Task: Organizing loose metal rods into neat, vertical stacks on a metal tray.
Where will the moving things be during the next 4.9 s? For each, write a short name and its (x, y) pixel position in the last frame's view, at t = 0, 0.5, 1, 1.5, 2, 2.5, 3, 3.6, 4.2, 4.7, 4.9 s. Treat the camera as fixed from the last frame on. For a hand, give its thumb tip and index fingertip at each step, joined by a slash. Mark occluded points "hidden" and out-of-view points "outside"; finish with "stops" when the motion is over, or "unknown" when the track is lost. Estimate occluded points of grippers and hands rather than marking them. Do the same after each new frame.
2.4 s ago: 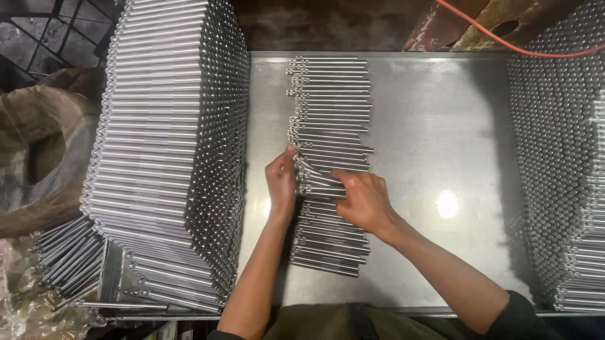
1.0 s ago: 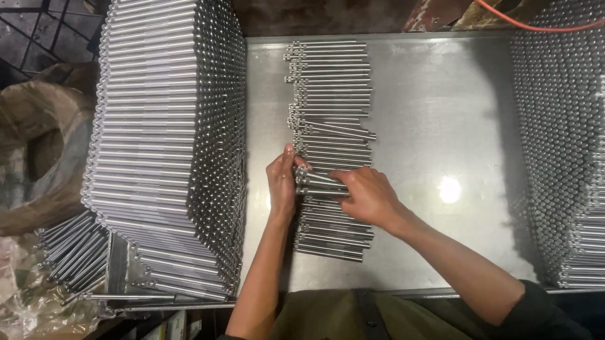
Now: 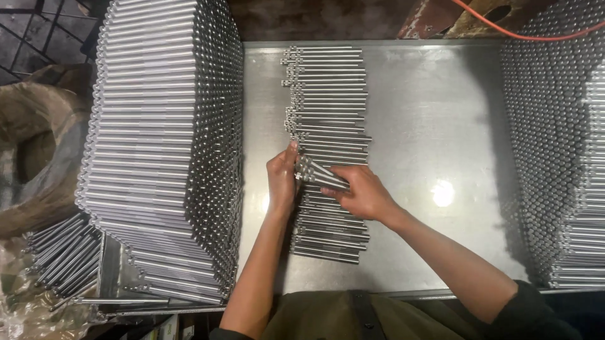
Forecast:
bunch of steel rods: (324, 176) (319, 168) (328, 185) (320, 189) (320, 185) (314, 190) (313, 176) (312, 175) (313, 184) hidden hidden
left hand: (294, 142)/(304, 163) (275, 140)/(294, 153) (292, 152)/(300, 175) (285, 152)/(296, 174) (290, 148)/(301, 169) (289, 152)/(298, 176) (274, 144)/(292, 159) (282, 148)/(295, 163) (283, 149)/(299, 171) (263, 153)/(276, 170) (263, 158)/(276, 174)
right hand: (338, 195)/(322, 176) (341, 176)/(324, 164) (322, 200)/(326, 206) (329, 197)/(323, 195) (329, 193)/(322, 194) (323, 197)/(321, 203) (326, 184)/(317, 180) (327, 182)/(318, 180) (320, 186)/(310, 183) (324, 153)/(313, 136) (323, 137)/(312, 122)

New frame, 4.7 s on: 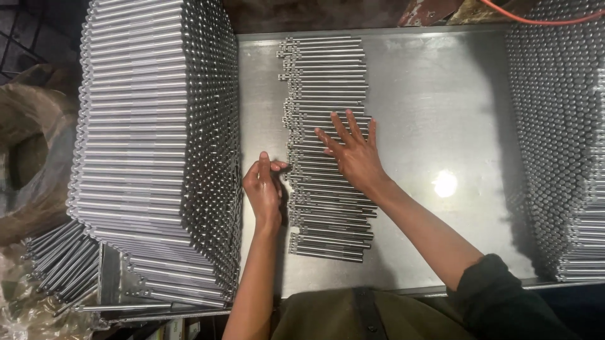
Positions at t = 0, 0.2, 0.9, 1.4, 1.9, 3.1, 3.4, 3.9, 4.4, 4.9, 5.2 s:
bunch of steel rods: hidden hidden hidden hidden hidden outside outside (447, 184) (389, 169) (341, 176) (338, 155)
small cylindrical metal gauge: hidden hidden (288, 190) (285, 189) (283, 192) (274, 203) (270, 212) (266, 208) hidden hidden hidden
left hand: (263, 153)/(277, 170) (263, 157)/(277, 174) (274, 164)/(286, 179) (280, 167)/(289, 178) (277, 171)/(287, 178) (268, 183)/(276, 193) (265, 193)/(277, 201) (260, 187)/(273, 198) (301, 155)/(314, 173) (304, 142)/(312, 164) (278, 126)/(295, 140)
right hand: (326, 150)/(315, 133) (325, 133)/(312, 117) (467, 129)/(482, 104) outside outside (573, 172)/(587, 144) outside (420, 173)/(433, 171) (384, 191)/(385, 192) (345, 199)/(343, 197) (368, 162)/(346, 146)

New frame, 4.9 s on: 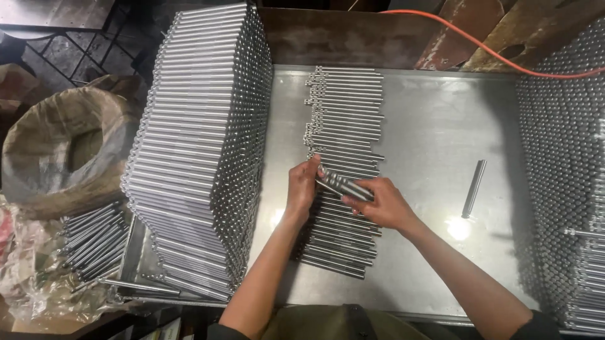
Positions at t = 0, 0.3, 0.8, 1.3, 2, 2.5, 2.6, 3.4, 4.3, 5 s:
bunch of steel rods: (348, 187) (348, 170) (345, 181) (347, 183) (349, 186) (341, 174) (342, 182) (333, 172) (335, 180) (333, 160)
left hand: (319, 156)/(324, 176) (299, 139)/(312, 154) (313, 148)/(323, 169) (322, 150)/(330, 172) (320, 147)/(325, 171) (299, 141)/(313, 159) (311, 144)/(322, 164) (306, 146)/(318, 165) (309, 154)/(321, 174) (296, 143)/(312, 161)
right hand: (350, 207)/(349, 206) (374, 179)/(356, 163) (345, 196)/(342, 192) (356, 198)/(356, 196) (339, 197)/(339, 205) (369, 181)/(351, 170) (359, 196)/(347, 190) (348, 185)/(335, 170) (335, 190)/(335, 184) (337, 169)/(333, 158)

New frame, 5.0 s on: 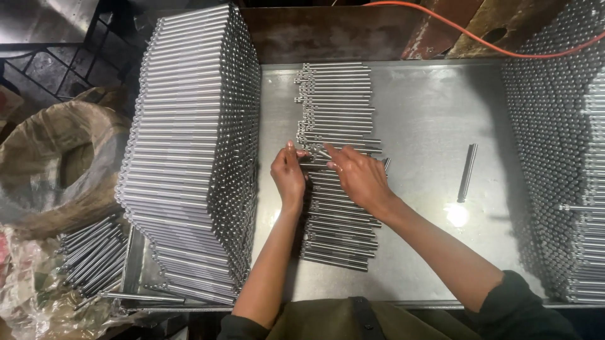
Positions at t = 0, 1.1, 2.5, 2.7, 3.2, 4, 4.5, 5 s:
single steel rod: (467, 173) (467, 173) (467, 173) (467, 173) (467, 173) (458, 160) (417, 190) (336, 216)
single steel rod: (386, 169) (386, 169) (341, 197) (339, 194) (329, 190) (327, 227) (307, 249) (257, 243)
left hand: (288, 143)/(305, 159) (281, 145)/(298, 157) (309, 165)/(322, 189) (301, 162)/(315, 185) (296, 156)/(309, 178) (289, 169)/(299, 187) (303, 167)/(313, 186) (323, 162)/(334, 177)
right hand: (331, 165)/(326, 155) (336, 168)/(330, 160) (350, 200)/(340, 195) (346, 196)/(336, 191) (339, 192)/(330, 188) (458, 168)/(456, 162) (395, 176)/(388, 161) (342, 223)/(335, 183)

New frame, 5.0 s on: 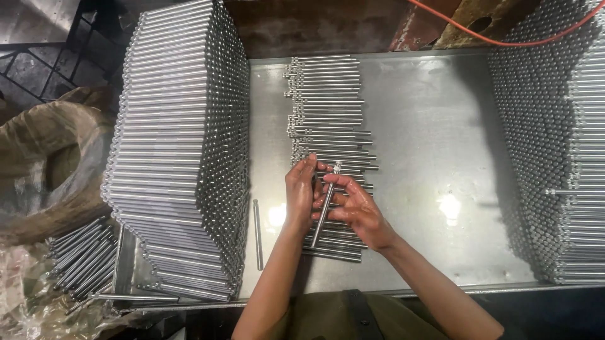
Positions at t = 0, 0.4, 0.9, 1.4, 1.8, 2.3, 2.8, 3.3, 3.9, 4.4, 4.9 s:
single steel rod: (325, 206) (328, 193) (309, 200) (302, 215) (308, 192) hidden hidden hidden hidden hidden hidden
single steel rod: (258, 234) (258, 234) (258, 234) (258, 234) (258, 234) (271, 236) (282, 237) (283, 242) (323, 228) (310, 210) hidden
left hand: (311, 153)/(323, 169) (301, 152)/(312, 174) (290, 176)/(305, 194) (276, 187)/(291, 203) (260, 210)/(274, 224) (260, 264)/(240, 253) (271, 252)/(255, 252) (284, 273)/(275, 271) (307, 215)/(316, 218) (287, 180)/(300, 203) (281, 170)/(299, 181)
right hand: (331, 214)/(324, 173) (328, 200)/(318, 189) (321, 211)/(310, 205) (320, 217)/(304, 216) (323, 199)/(305, 196) (329, 164)/(312, 146) (316, 206)/(309, 191) (311, 234)/(302, 221) (315, 206)/(301, 210) (319, 220)/(304, 213) (344, 166)/(326, 147)

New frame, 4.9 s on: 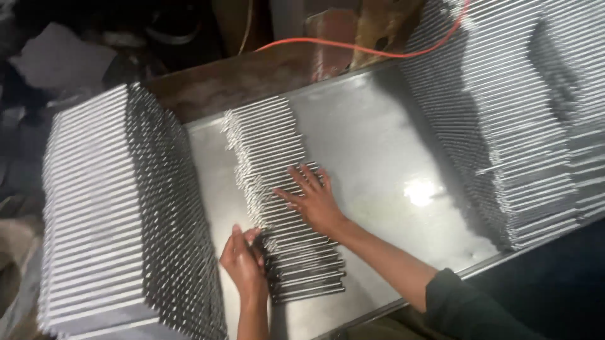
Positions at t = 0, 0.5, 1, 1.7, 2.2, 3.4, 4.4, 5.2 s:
bunch of steel rods: hidden hidden hidden (485, 94) (412, 144) (290, 249) (292, 237) (291, 244)
small cylindrical metal gauge: (255, 242) (262, 251) (284, 255) (262, 282) (265, 267) hidden hidden hidden
left hand: (239, 229)/(259, 233) (252, 231)/(266, 241) (270, 237)/(282, 245) (251, 264)/(263, 269) (255, 251)/(263, 257) (250, 221)/(266, 239) (253, 221)/(269, 234) (261, 226)/(269, 244)
right hand: (303, 202)/(279, 190) (519, 83)/(536, 63) (509, 73)/(515, 56) (484, 108)/(478, 87) (403, 138)/(412, 129) (307, 257)/(296, 250) (314, 251)/(301, 236) (293, 256)/(293, 250)

